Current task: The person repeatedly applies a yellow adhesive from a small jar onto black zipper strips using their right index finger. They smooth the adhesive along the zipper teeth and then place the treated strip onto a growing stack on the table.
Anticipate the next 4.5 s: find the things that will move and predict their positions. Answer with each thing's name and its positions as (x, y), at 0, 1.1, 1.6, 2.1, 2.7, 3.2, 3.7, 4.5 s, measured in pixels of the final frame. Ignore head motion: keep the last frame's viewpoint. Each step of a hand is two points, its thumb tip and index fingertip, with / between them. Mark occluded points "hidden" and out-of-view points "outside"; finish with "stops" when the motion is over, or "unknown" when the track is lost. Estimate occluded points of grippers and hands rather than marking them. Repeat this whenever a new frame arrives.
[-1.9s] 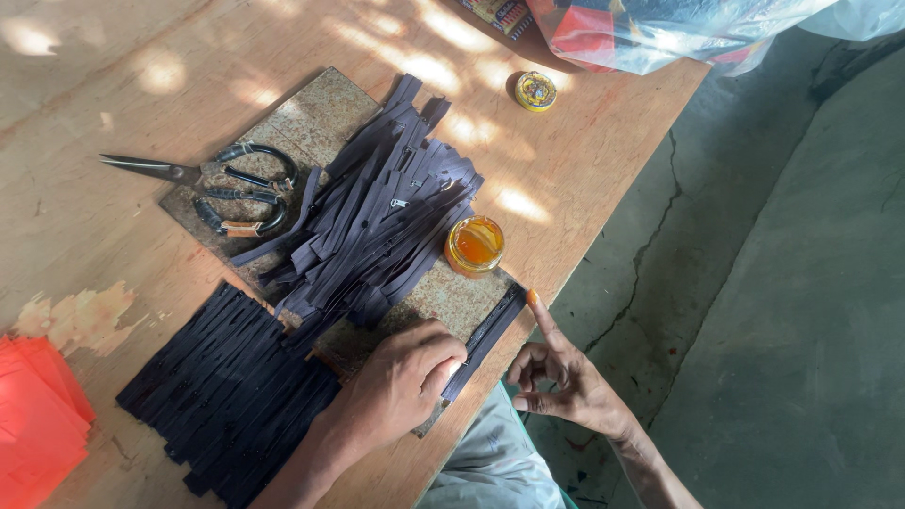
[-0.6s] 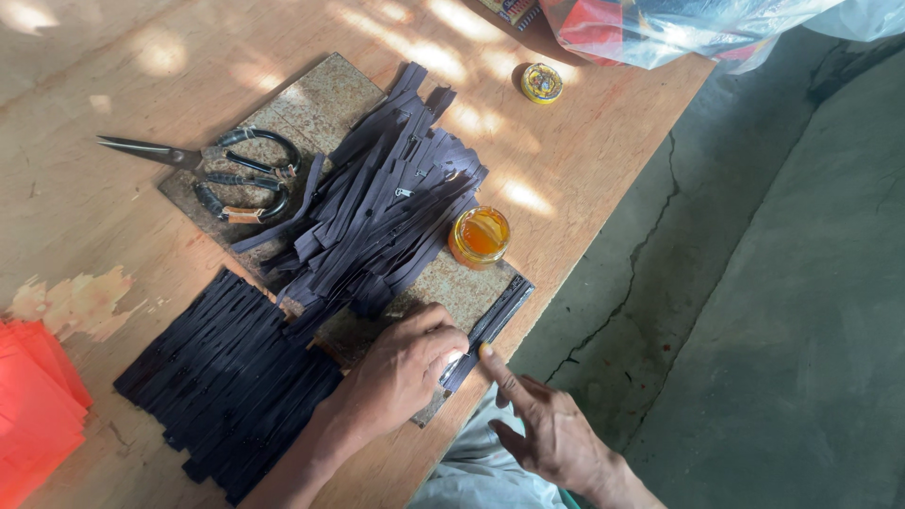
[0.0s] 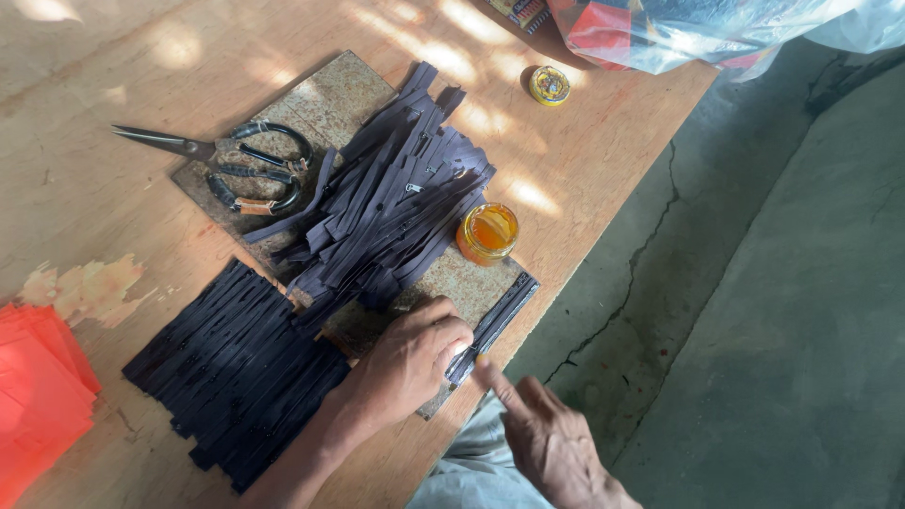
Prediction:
black zipper strip: (491, 331) (487, 334) (488, 332) (490, 330) (488, 338) (378, 311) (317, 428) (330, 428)
left hand: (459, 346)/(462, 342) (458, 351)/(462, 348) (458, 350)/(462, 346) (465, 347)/(464, 347) (469, 348)/(469, 348) (322, 360)/(341, 338) (256, 486)/(274, 455) (298, 479)/(316, 456)
right hand: (513, 420)/(481, 367) (532, 393)/(511, 336) (541, 380)/(517, 340) (538, 297)/(557, 230) (548, 301)/(586, 232) (460, 270)/(485, 176) (375, 361)/(379, 275) (397, 363)/(383, 290)

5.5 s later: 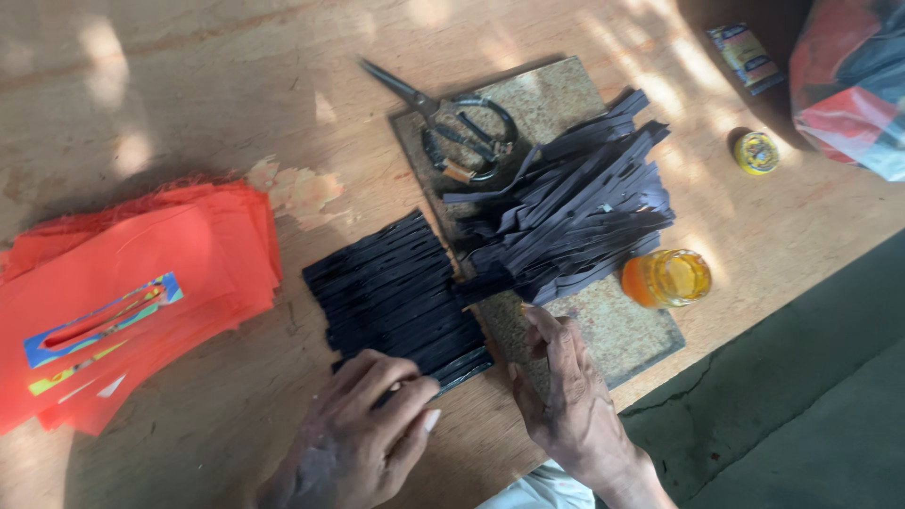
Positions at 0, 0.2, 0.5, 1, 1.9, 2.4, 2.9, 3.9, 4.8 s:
black zipper strip: hidden hidden hidden (534, 212) (601, 357) (602, 363) (599, 369) stops
left hand: (433, 417)/(431, 388) (493, 391)/(505, 356) (547, 263)/(555, 228) (533, 216)/(538, 204) (620, 353)/(633, 341) (616, 362)/(627, 345) (586, 378)/(576, 344) (568, 395)/(565, 348) (595, 355)/(617, 342)
right hand: (513, 373)/(554, 315) (542, 374)/(571, 306) (590, 371)/(631, 304) (613, 369)/(666, 311) (700, 388)/(743, 346) (681, 384)/(715, 338) (654, 361)/(709, 316) (617, 400)/(704, 313) (663, 321)/(632, 271)

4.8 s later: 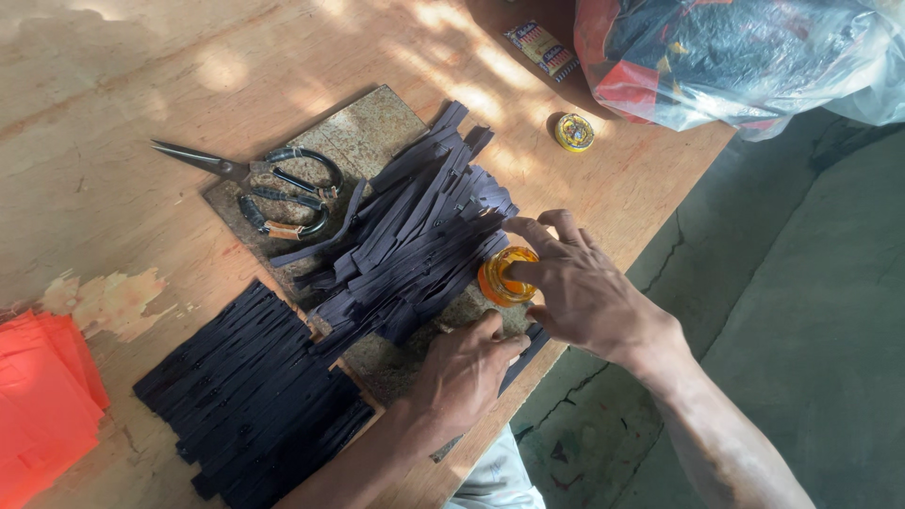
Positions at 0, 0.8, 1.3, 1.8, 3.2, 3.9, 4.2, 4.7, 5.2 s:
left hand: (502, 357)/(519, 338) (507, 346)/(500, 350) (500, 350)/(510, 343) (502, 349)/(510, 340) (503, 345)/(502, 345) (489, 361)/(505, 340) (486, 355)/(499, 344) (493, 350)/(502, 341) (496, 353)/(515, 335)
right hand: (537, 310)/(497, 273) (627, 356)/(675, 303) (539, 435)/(554, 333) (531, 433)/(546, 335) (491, 459)/(505, 378) (513, 464)/(489, 415) (512, 465)/(479, 418) (551, 433)/(529, 377) (559, 427)/(572, 373)

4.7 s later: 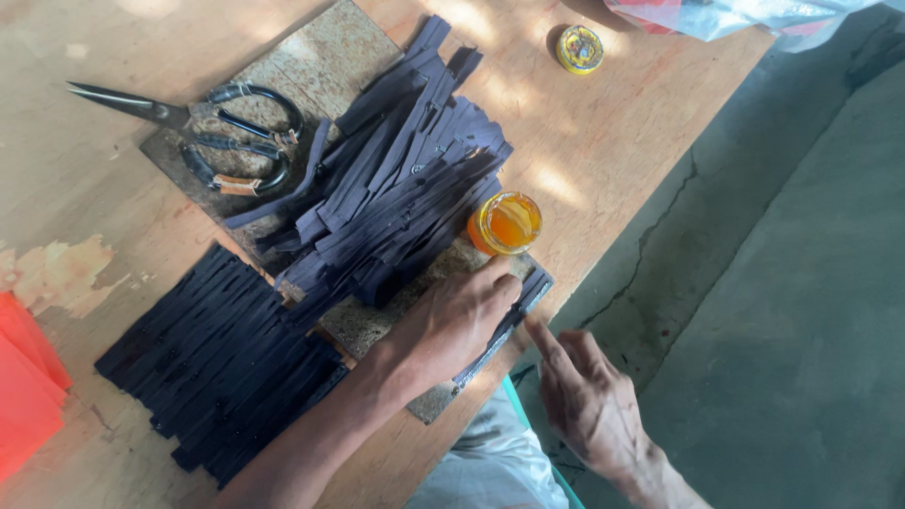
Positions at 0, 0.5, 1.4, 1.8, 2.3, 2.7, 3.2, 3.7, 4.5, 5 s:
left hand: (487, 306)/(497, 297) (490, 309)/(511, 290) (509, 364)/(520, 340) (446, 372)/(459, 349) (469, 369)/(482, 353) (448, 385)/(465, 385) (474, 363)/(468, 357) stops
right hand: (549, 387)/(525, 333) (557, 383)/(571, 329) (490, 398)/(512, 276) (558, 321)/(575, 254) (548, 296)/(571, 256) (551, 309)/(566, 256) (552, 287)/(583, 241) (548, 284)/(584, 239) (574, 263)/(610, 208) (543, 282)/(513, 225)

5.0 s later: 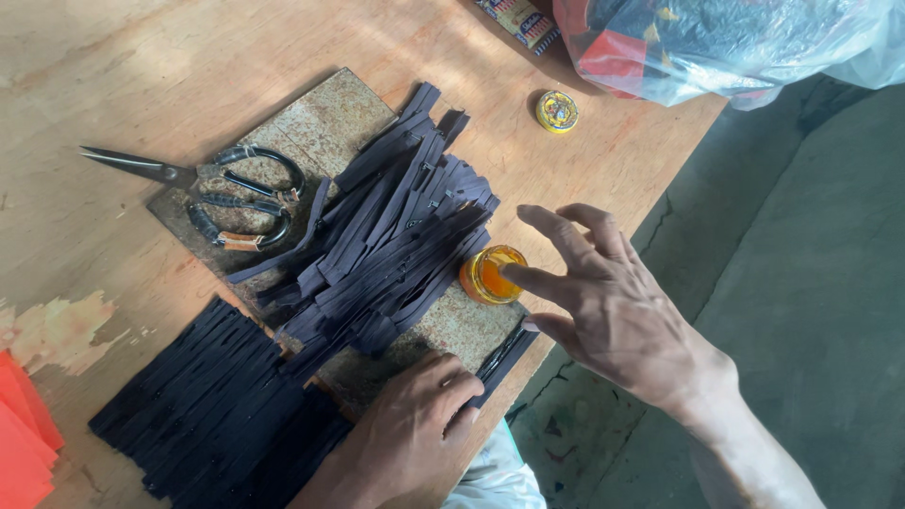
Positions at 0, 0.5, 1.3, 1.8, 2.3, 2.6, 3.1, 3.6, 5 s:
left hand: (470, 412)/(467, 398) (465, 406)/(474, 390) (462, 402)/(471, 390) (460, 402)/(465, 392) (455, 400)/(465, 389) (454, 394)/(462, 387) (452, 392)/(463, 386) (456, 392)/(465, 388) (465, 395)/(469, 387)
right hand: (532, 329)/(503, 276) (534, 315)/(509, 275) (556, 423)/(569, 322) (523, 439)/(541, 331) (502, 448)/(515, 351) (498, 475)/(496, 381) (505, 470)/(484, 401) (499, 476)/(479, 416) (582, 338)/(610, 292)

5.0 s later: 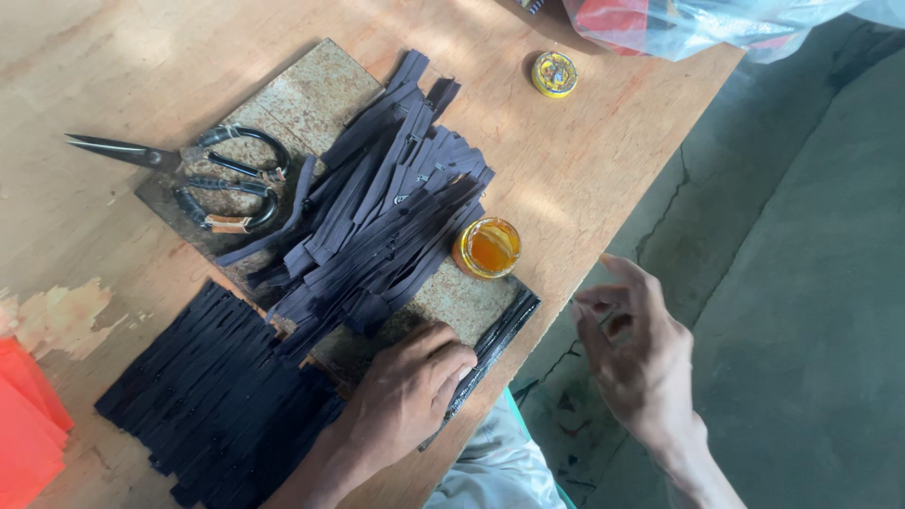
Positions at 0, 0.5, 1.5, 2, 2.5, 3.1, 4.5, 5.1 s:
black zipper strip: (489, 353) (490, 348) (262, 449) (302, 454) (306, 446) (314, 438) (290, 461) (290, 461)
left hand: (464, 370)/(467, 363) (467, 372)/(468, 363) (230, 491)/(236, 474) (283, 501)/(294, 486) (295, 479)/(298, 474) (302, 469)/(306, 458) (273, 457)/(271, 430) (340, 316)/(342, 298)
right hand: (582, 310)/(610, 262) (543, 313)/(557, 244) (349, 368)/(347, 292) (375, 371)/(367, 293) (386, 367)/(366, 303) (433, 339)/(426, 274) (421, 372)/(392, 326) (426, 341)/(412, 280)

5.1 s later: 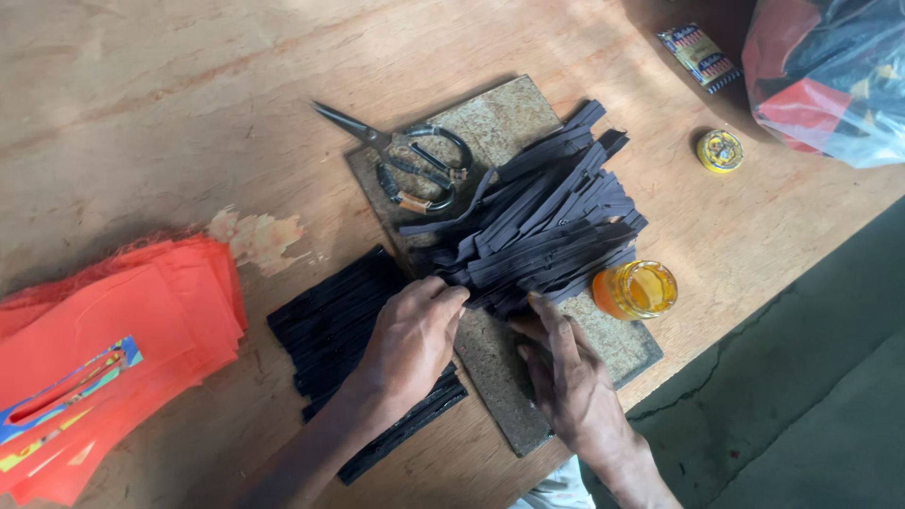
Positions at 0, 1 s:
black zipper strip: (492, 298) (537, 352)
left hand: (458, 307)/(464, 292) (505, 365)/(501, 350)
right hand: (528, 355)/(539, 295) (577, 390)/(629, 286)

